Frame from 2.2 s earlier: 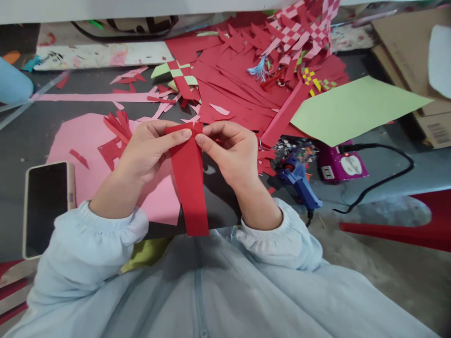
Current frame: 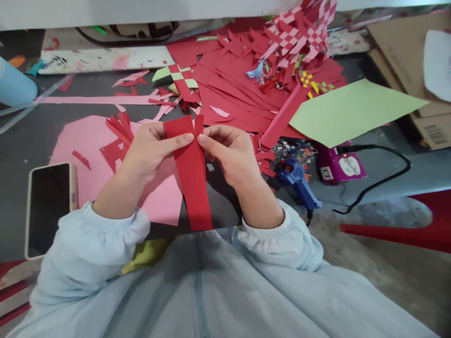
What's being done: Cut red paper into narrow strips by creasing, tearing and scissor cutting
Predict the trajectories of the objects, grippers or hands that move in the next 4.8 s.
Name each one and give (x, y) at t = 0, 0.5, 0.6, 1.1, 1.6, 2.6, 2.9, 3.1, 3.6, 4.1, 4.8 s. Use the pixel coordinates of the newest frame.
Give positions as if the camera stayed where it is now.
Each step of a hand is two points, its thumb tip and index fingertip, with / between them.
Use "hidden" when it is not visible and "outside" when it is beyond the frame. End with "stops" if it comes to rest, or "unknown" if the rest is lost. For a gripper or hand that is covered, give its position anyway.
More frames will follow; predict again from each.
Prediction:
wide red paper strip: (192, 174) (195, 176) (195, 176) (189, 168) (193, 172) (189, 161) (187, 156) (187, 156) (188, 157) (187, 147) (189, 151)
narrow red paper strip: (199, 126) (203, 122) (202, 122) (200, 121) (204, 119) (202, 116) (203, 115) (203, 115) (206, 113) (200, 113) (211, 110)

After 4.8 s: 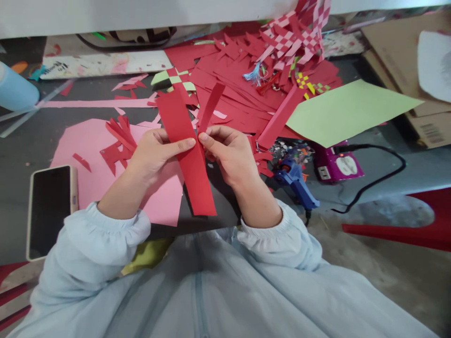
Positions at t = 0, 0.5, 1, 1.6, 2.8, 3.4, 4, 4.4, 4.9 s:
wide red paper strip: (187, 152) (181, 139) (178, 135) (176, 127) (180, 123) stops
narrow red paper strip: (208, 113) (201, 110) (202, 111) (205, 107) (204, 113) (201, 120) (201, 121) (202, 122) (197, 121)
right hand: (197, 134)/(202, 140) (193, 138)/(199, 142) (193, 139)/(198, 143) (194, 137)/(198, 143) (193, 138)/(199, 145) (195, 135)/(200, 143) (193, 138)/(199, 144) (194, 135)/(199, 143) (192, 141)/(197, 147)

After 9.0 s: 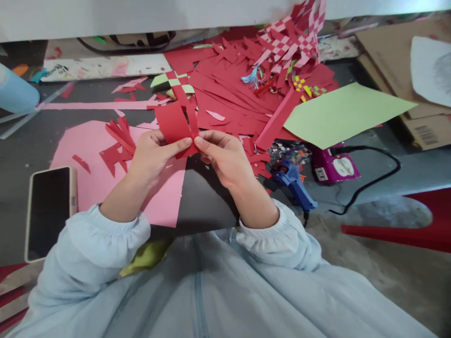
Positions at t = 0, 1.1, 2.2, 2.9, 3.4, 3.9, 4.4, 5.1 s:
wide red paper strip: (174, 123) (175, 123) (179, 119) (172, 118) (176, 117) (170, 112) (181, 125) (177, 175)
narrow red paper strip: (193, 120) (195, 125) (198, 124) (197, 122) (196, 122) (201, 120) (206, 118) (182, 157)
left hand: (199, 141)/(192, 135) (197, 141)/(192, 136) (197, 140)/(190, 137) (195, 135)/(187, 139) (197, 141)/(190, 139) (186, 139)/(181, 138) (187, 161)/(185, 145) (186, 143)/(174, 169)
right hand: (194, 138)/(198, 139) (194, 138)/(199, 140) (190, 140)/(197, 147) (191, 138)/(195, 145) (192, 138)/(196, 144) (196, 133)/(202, 138) (203, 128)/(214, 132) (186, 173)/(190, 173)

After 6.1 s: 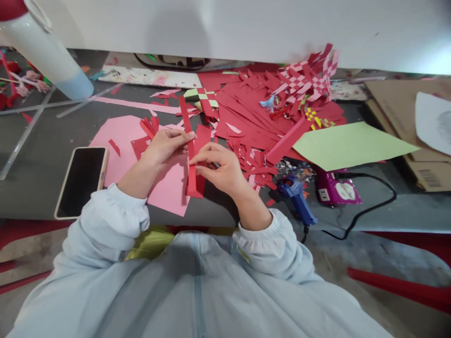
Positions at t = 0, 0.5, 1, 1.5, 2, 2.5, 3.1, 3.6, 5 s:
narrow red paper strip: (191, 148) (194, 149) (204, 155) (207, 156) (201, 154) (207, 150) (205, 151) (205, 154) (212, 151)
left hand: (202, 135)/(192, 141) (198, 132)/(195, 145) (207, 140)/(202, 157) (205, 145)/(203, 160) (207, 136)/(199, 159) (206, 138)/(197, 162) (202, 141)/(198, 163) (209, 147)/(197, 166) (218, 159)/(197, 172)
right hand: (193, 167)/(189, 166) (200, 156)/(202, 162) (207, 144)/(208, 153) (205, 144)/(208, 155) (201, 146)/(207, 162) (204, 144)/(209, 159) (198, 146)/(207, 162) (210, 138)/(213, 152) (212, 140)/(210, 149)

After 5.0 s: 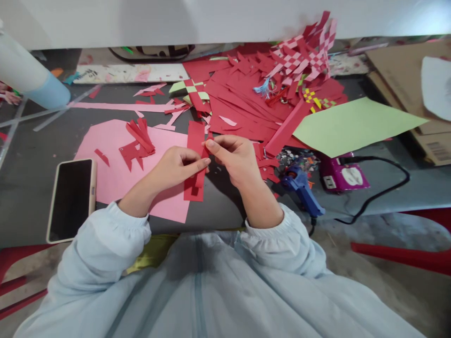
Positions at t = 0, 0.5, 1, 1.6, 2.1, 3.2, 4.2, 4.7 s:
narrow red paper strip: (206, 153) (216, 146) (215, 146) (215, 146) (206, 158) (202, 163) stops
left hand: (214, 160)/(194, 177) (213, 167)/(202, 177) (211, 166)/(196, 174) (207, 158)/(189, 172) (172, 145)/(161, 139) (178, 150)/(167, 142) (175, 150)/(165, 148) (182, 153)/(172, 140)
right hand: (205, 142)/(205, 150) (226, 123)/(220, 131) (230, 123)/(225, 131) (232, 123)/(227, 131) (221, 130)/(222, 137) (215, 136)/(219, 141) stops

